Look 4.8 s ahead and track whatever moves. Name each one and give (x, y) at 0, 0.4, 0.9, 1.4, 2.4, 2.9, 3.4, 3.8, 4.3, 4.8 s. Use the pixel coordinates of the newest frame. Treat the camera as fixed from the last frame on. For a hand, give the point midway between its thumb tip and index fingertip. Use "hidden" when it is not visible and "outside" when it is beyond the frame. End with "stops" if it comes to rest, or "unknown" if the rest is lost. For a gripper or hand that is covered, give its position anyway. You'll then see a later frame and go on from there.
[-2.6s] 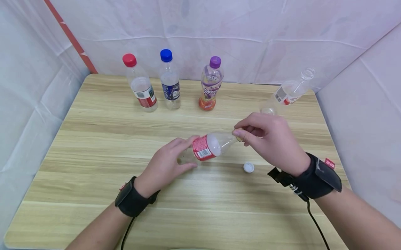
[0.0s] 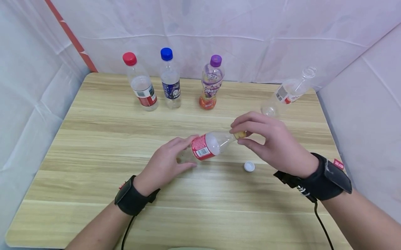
yellow bottle cap: (241, 134) (241, 132) (240, 133) (241, 132) (250, 128) (226, 162) (207, 181) hidden hidden hidden
right hand: (241, 139) (245, 121) (244, 137) (243, 126) (253, 133) (236, 159) (212, 176) (209, 178) (219, 168) (214, 147)

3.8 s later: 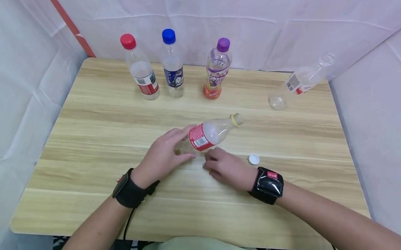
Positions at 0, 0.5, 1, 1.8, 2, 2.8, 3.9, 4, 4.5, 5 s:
clear bottle with red label and yellow neck ring: (204, 136) (205, 135) (209, 133) (235, 107) (258, 83) (265, 76) stops
clear bottle with purple and orange label: (217, 72) (217, 72) (217, 72) (217, 72) (217, 72) (217, 72) (215, 72) (215, 72) (220, 75) (207, 122)
purple bottle cap: (223, 44) (223, 44) (223, 44) (223, 44) (223, 44) (223, 44) (223, 45) (223, 46) (236, 44) (228, 93)
left hand: (201, 143) (203, 143) (209, 141) (208, 131) (200, 129) unknown
right hand: (213, 173) (223, 162) (220, 141) (241, 106) (263, 83) (270, 74) (226, 50) (223, 52) (226, 58) (214, 109)

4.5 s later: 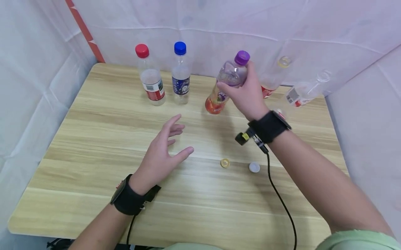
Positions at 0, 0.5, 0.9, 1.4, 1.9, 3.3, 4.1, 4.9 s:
clear bottle with purple and orange label: (226, 85) (214, 128) (209, 135) (205, 142) (205, 146) stops
purple bottle cap: (242, 58) (235, 101) (234, 114) (236, 127) (238, 133) (238, 133) (238, 132) (237, 137)
left hand: (193, 132) (205, 137) (211, 143) (206, 151) (203, 152) (203, 153) stops
right hand: (233, 69) (221, 116) (216, 127) (238, 125) (240, 137) (241, 138) (240, 133) (239, 140)

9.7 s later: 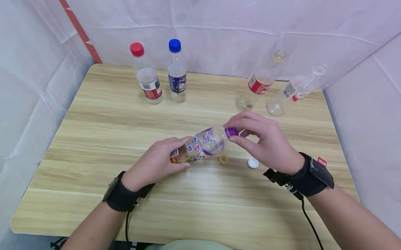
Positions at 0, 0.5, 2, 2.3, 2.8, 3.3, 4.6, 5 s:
clear bottle with purple and orange label: (200, 146) (200, 145) (199, 143) (199, 143) (200, 143) (200, 144) (198, 143) (195, 137)
purple bottle cap: (232, 132) (232, 132) (232, 130) (231, 130) (233, 130) (232, 134) (234, 129) (238, 127)
left hand: (197, 154) (198, 153) (196, 150) (196, 150) (197, 151) (198, 151) (195, 149) (193, 145)
right hand: (234, 135) (235, 134) (232, 126) (234, 131) (235, 129) (233, 129) (237, 132) (242, 130)

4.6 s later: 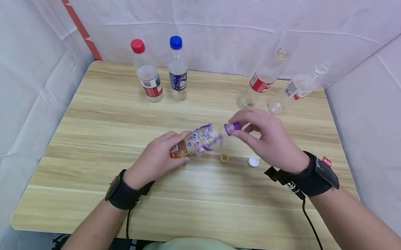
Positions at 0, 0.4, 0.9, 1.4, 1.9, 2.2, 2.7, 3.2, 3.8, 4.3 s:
clear bottle with purple and orange label: (199, 141) (196, 135) (196, 134) (196, 135) (196, 135) (193, 130) (194, 125) (206, 107) (224, 83) (227, 85)
purple bottle cap: (236, 127) (240, 125) (209, 149) (199, 155) stops
left hand: (196, 148) (193, 143) (193, 143) (193, 143) (194, 143) (193, 138) (196, 135) (192, 130) (180, 129) (173, 123)
right hand: (238, 130) (243, 129) (214, 152) (200, 154) (200, 154) (202, 137) (198, 128) (210, 106) (229, 80) (234, 85)

